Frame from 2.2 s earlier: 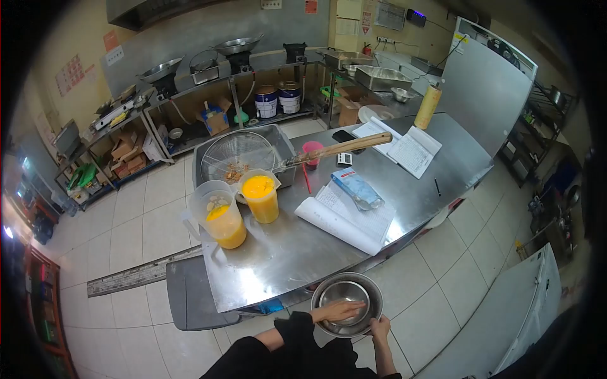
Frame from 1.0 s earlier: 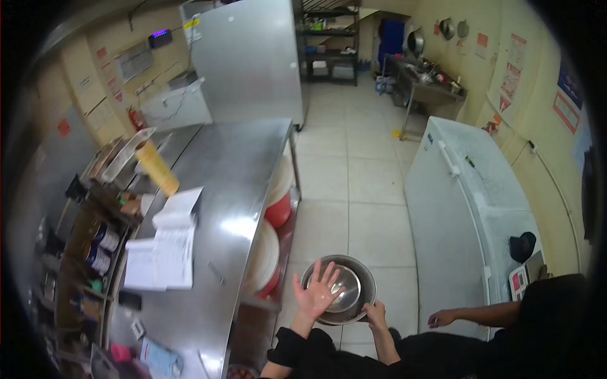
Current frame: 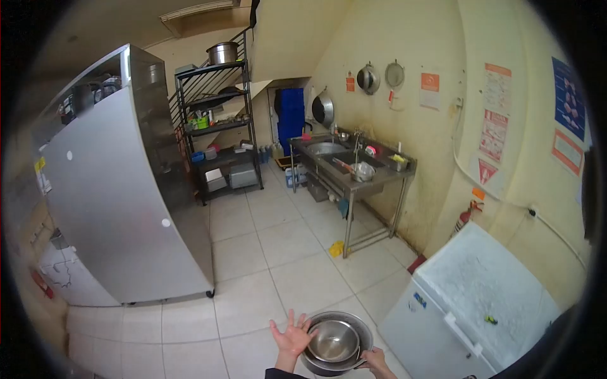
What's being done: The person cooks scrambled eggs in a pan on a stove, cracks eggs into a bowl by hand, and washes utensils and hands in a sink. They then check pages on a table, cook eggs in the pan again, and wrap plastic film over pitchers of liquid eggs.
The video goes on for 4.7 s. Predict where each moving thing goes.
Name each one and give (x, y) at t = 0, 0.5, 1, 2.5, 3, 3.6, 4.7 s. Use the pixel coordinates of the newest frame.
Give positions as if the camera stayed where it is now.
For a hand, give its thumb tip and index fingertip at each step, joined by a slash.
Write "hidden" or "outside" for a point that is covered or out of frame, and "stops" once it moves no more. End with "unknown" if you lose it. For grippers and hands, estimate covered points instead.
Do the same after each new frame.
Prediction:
nested steel bowls: (336, 343) (306, 231) (304, 167) (347, 165) stops
left hand: (269, 319)/(294, 308) (270, 196)/(286, 192) (266, 145)/(275, 143) (341, 139)/(344, 142) (348, 141)/(352, 143) (359, 145)/(360, 145) (356, 146)/(359, 146)
right hand: (362, 352)/(360, 349) (324, 245)/(323, 245) (314, 176)/(314, 176) (324, 131)/(321, 135) (346, 122)/(350, 123) (357, 140)/(358, 141) (354, 147)/(357, 146)

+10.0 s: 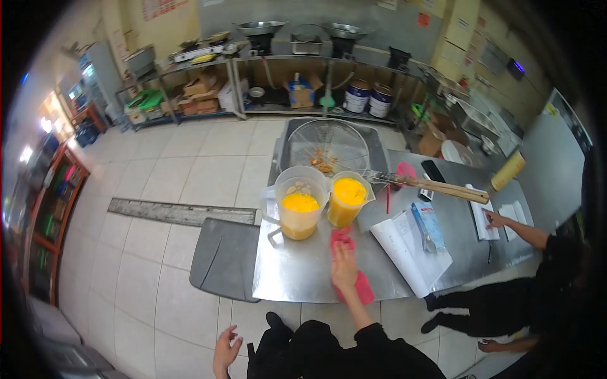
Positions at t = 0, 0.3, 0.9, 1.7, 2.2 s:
red cleaning cloth: (347, 265) (280, 280) (381, 279) (309, 277) (310, 286)
left hand: (241, 338)/(235, 325) (221, 304)/(218, 291) (236, 303)/(238, 289) (222, 292)/(224, 280) (233, 274)/(233, 262)
right hand: (333, 259)/(337, 242) (267, 279)/(260, 261) (382, 292)/(381, 280) (289, 270)/(288, 260) (329, 280)/(321, 277)

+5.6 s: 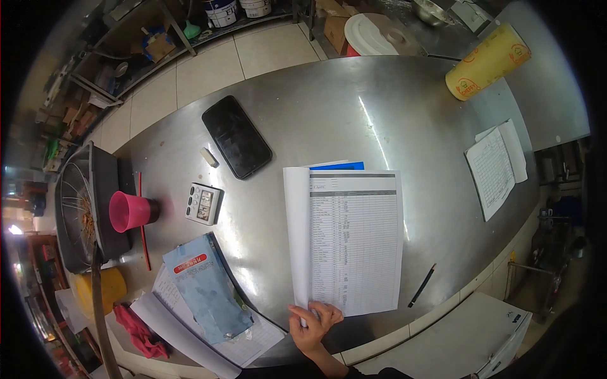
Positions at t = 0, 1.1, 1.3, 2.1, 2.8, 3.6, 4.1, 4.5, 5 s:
printed checklist booklet: hidden (342, 241) (342, 241) (335, 342) outside hidden hidden hidden hidden

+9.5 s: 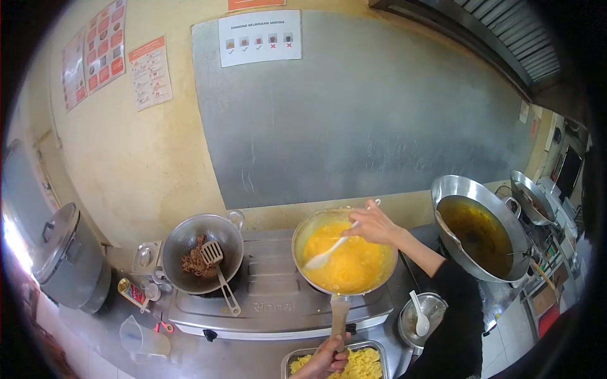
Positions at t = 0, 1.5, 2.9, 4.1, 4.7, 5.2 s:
cream spatula: (332, 250) (359, 288) (347, 239) (340, 236) (359, 290) (347, 238)
right hand: (358, 228)/(346, 231) (385, 286)/(385, 284) (367, 232)/(370, 233) (357, 227)/(361, 225) (381, 282)/(384, 278) (361, 233)/(365, 233)

